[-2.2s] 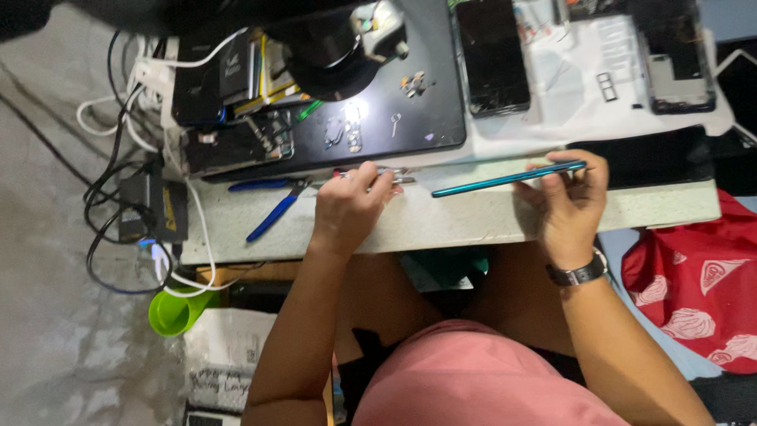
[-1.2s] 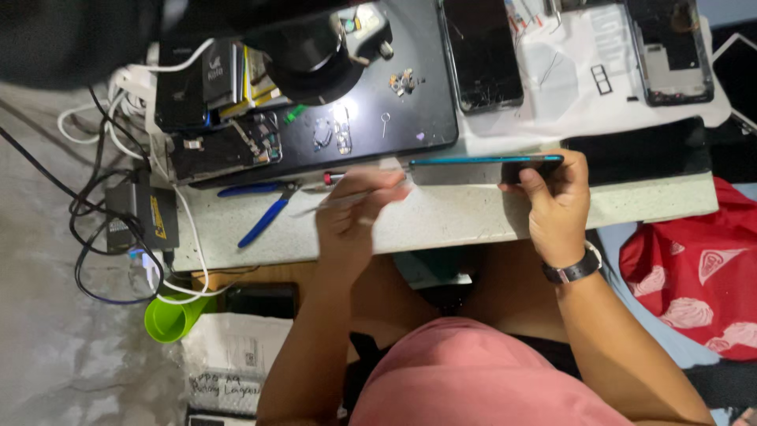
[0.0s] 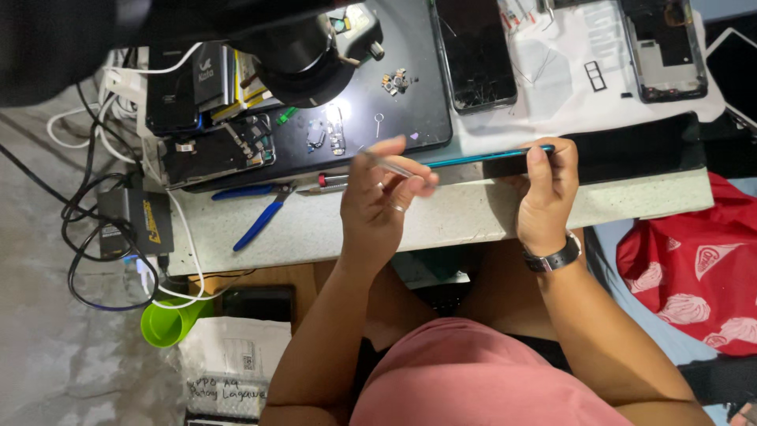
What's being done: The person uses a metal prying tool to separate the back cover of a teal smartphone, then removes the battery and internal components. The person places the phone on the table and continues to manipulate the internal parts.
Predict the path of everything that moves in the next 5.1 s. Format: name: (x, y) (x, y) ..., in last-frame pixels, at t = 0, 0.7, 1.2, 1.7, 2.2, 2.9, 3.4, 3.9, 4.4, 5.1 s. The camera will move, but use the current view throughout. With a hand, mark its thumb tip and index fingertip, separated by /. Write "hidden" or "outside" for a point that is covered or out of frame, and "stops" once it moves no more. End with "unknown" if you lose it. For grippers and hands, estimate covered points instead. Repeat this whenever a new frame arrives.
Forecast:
metal prying tool: (395, 168) (463, 216) (468, 219) (479, 222) (457, 215) (461, 214) (472, 172) (468, 215) (467, 219) (451, 185)
left hand: (418, 181)/(400, 146) (486, 194)/(503, 182) (487, 190)/(504, 182) (497, 198)/(507, 186) (493, 184)/(492, 179) (493, 189)/(497, 190) (492, 173)/(490, 167) (493, 187)/(497, 188) (491, 189)/(499, 189) (480, 172)/(476, 165)
right hand: (538, 152)/(533, 152) (538, 159)/(536, 153) (538, 158)/(536, 154) (532, 162)/(532, 156) (533, 170)/(533, 163) (534, 167)/(533, 159) (531, 167)/(530, 163) (536, 167)/(532, 162) (535, 165)/(532, 161) (531, 153)/(524, 151)

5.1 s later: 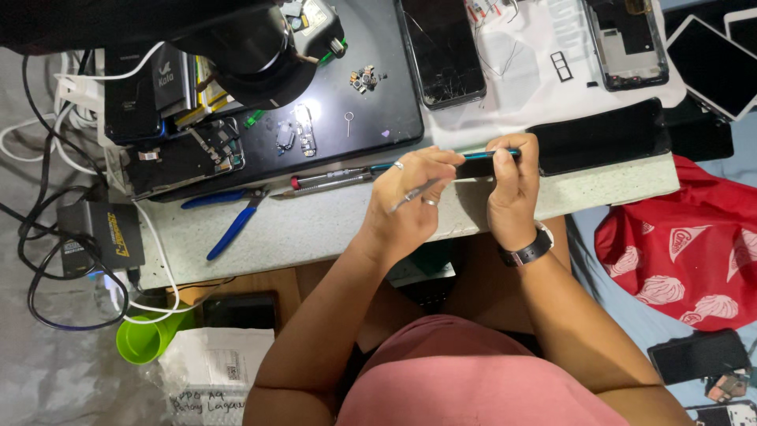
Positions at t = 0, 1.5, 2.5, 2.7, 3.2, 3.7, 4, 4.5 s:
teal smartphone: (450, 161) (446, 164) (450, 173) (447, 172) (449, 176) (449, 175) (445, 169) (463, 186)
metal prying tool: (423, 188) (423, 244) (418, 247) (432, 251) (444, 241) (443, 231) (433, 216) (413, 264)
left hand: (451, 175)/(447, 168) (442, 195)/(439, 196) (444, 201)/(441, 200) (461, 207)/(456, 207) (467, 199)/(472, 197) (474, 195)/(473, 194) (470, 169)/(467, 166) (437, 212)/(439, 205)
right hand: (502, 152)/(496, 150) (503, 150)/(497, 154) (505, 156)/(500, 158) (505, 159)/(502, 157) (506, 162)/(503, 158) (506, 164)/(502, 161) (499, 164)/(497, 159) (511, 175)/(505, 162)

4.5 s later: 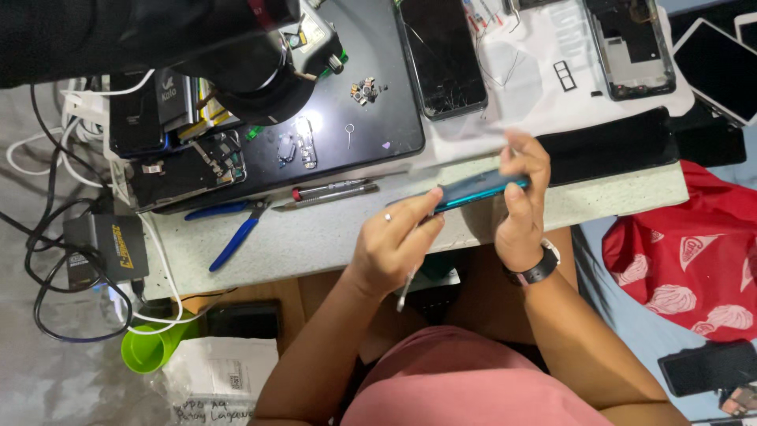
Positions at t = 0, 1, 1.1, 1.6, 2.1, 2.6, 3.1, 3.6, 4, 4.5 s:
teal smartphone: (461, 194) (462, 191) (461, 191) (465, 190) (468, 186) (479, 182) (483, 176) stops
metal prying tool: (412, 275) (426, 270) (411, 257) (398, 234) (418, 270) (418, 238) (414, 220) (412, 213) (417, 207) (423, 200)
left hand: (435, 221)/(437, 214) (441, 233)/(450, 230) (438, 221)/(441, 220) (427, 205)/(420, 206) (439, 226)/(442, 229) (462, 223)/(453, 214) (464, 212)/(462, 198) (461, 208)/(460, 192) (464, 205)/(465, 191) (469, 199)/(468, 187)
right hand: (510, 183)/(504, 169) (500, 183)/(528, 138) (503, 183)/(531, 141) (504, 179)/(530, 145) (499, 181)/(516, 134) (498, 190)/(533, 141) (506, 184)/(535, 133) stops

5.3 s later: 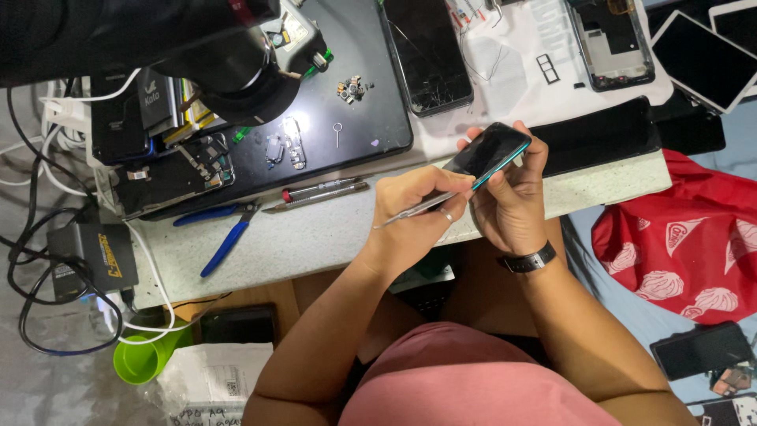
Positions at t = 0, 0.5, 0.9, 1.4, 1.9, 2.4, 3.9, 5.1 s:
teal smartphone: (474, 169) (469, 178) (470, 178) (470, 167) (467, 171) (458, 181) (468, 175) (454, 199)
metal prying tool: (423, 206) (417, 173) (422, 164) (444, 198) (443, 203) (413, 161) (440, 192) (428, 269)
left hand: (467, 194)/(462, 181) (463, 183)/(462, 175) (466, 177)/(465, 172) (476, 191)/(473, 183) (470, 197)/(469, 188) (453, 182)/(453, 175) (465, 201)/(462, 189) (454, 219)/(437, 223)
right hand: (493, 175)/(520, 125) (490, 176)/(517, 123) (492, 172)/(518, 124) (490, 173)/(512, 125) (486, 171)/(512, 126) (484, 172)/(506, 125) (496, 166)/(507, 131) (482, 212)/(459, 128)

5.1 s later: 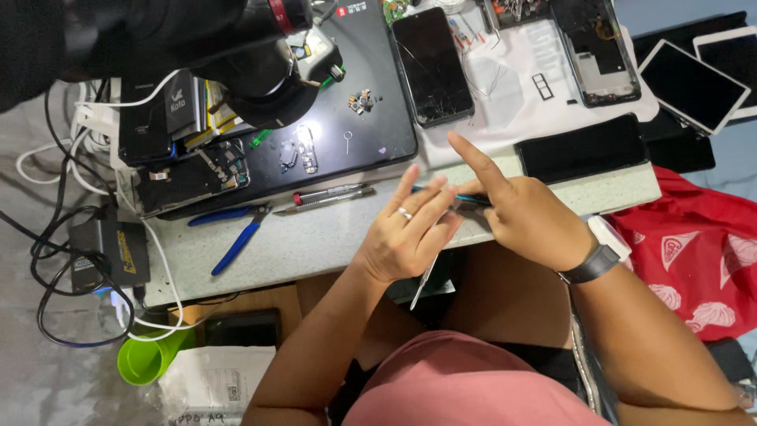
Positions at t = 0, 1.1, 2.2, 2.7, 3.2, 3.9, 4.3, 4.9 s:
teal smartphone: (455, 199) (457, 198) (476, 196) (466, 196) (465, 195) (466, 194) (455, 203) (443, 200)
metal prying tool: (431, 265) (425, 265) (437, 259) (451, 265) (447, 262) (482, 263) (448, 277) (418, 233)
left hand: (455, 217)/(439, 221) (461, 214)/(442, 225) (477, 213)/(459, 221) (487, 210)/(469, 220) (484, 215)/(473, 217) (513, 213)/(499, 219) (487, 221)/(485, 219) (464, 186)/(444, 197)
right hand: (481, 212)/(459, 131) (478, 198)/(482, 191) (491, 204)/(488, 176) (493, 199)/(508, 161) (484, 199)/(503, 188) (491, 201)/(522, 177) (498, 204)/(528, 171) (462, 190)/(472, 180)

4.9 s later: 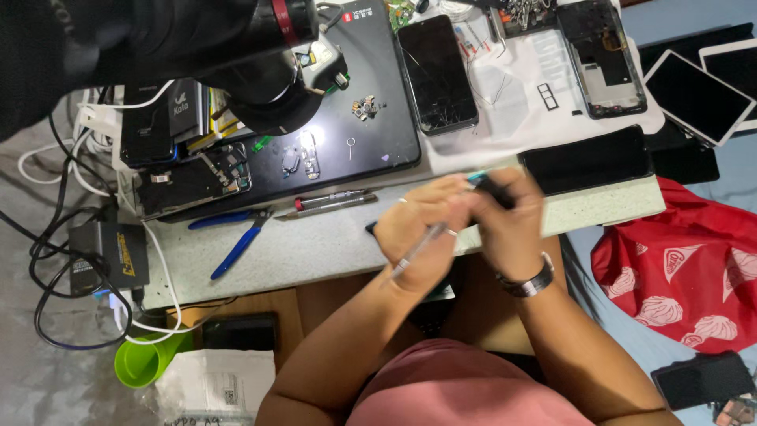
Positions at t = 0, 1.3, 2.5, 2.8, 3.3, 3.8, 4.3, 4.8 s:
teal smartphone: (450, 207) (470, 199) (469, 197) (474, 195) (469, 178) (482, 188) (472, 185) (468, 180)
metal prying tool: (426, 240) (429, 251) (445, 267) (413, 234) (412, 229) (436, 245) stops
left hand: (473, 194)/(453, 204) (482, 205)/(459, 210) (488, 204)/(466, 213) (478, 201)/(456, 200) (464, 188)/(437, 194) (460, 187)/(444, 191) (451, 176)/(439, 184) (446, 169)/(437, 173)
right hand: (468, 198)/(478, 188) (491, 199)/(511, 186) (480, 205)/(507, 191) (482, 210)/(505, 191) (473, 194)/(492, 162) (455, 181)/(527, 149) (448, 175)/(497, 148) (447, 166)/(489, 144)

